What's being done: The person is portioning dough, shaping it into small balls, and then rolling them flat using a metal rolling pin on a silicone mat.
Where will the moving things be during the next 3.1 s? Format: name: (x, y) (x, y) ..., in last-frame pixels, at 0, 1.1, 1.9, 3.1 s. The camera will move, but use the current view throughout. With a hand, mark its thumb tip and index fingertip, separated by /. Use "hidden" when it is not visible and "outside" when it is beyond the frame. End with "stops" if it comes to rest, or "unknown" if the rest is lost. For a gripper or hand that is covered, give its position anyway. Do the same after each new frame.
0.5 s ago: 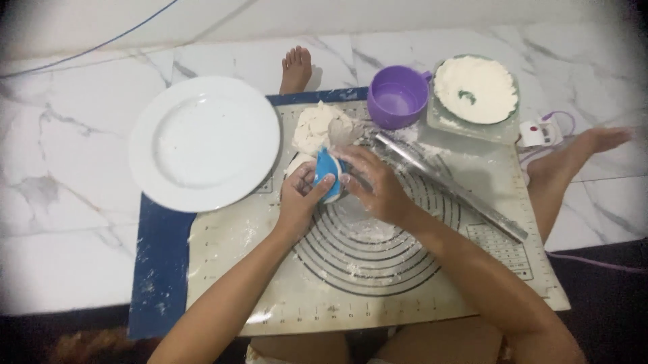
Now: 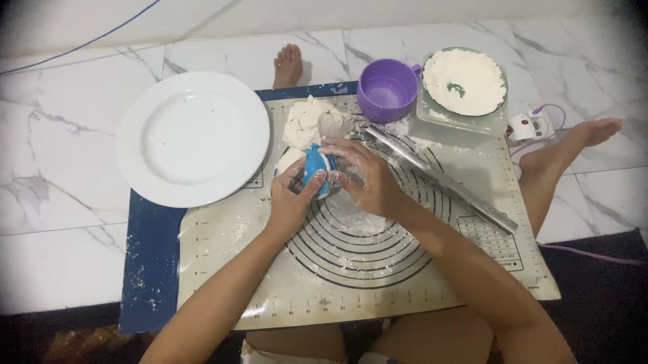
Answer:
left hand: (327, 172)/(319, 160) (303, 160)/(314, 156) (306, 160)/(311, 158) (321, 186)/(313, 149)
right hand: (329, 174)/(323, 152) (315, 197)/(315, 165) (327, 180)/(323, 161) (326, 184)/(328, 170)

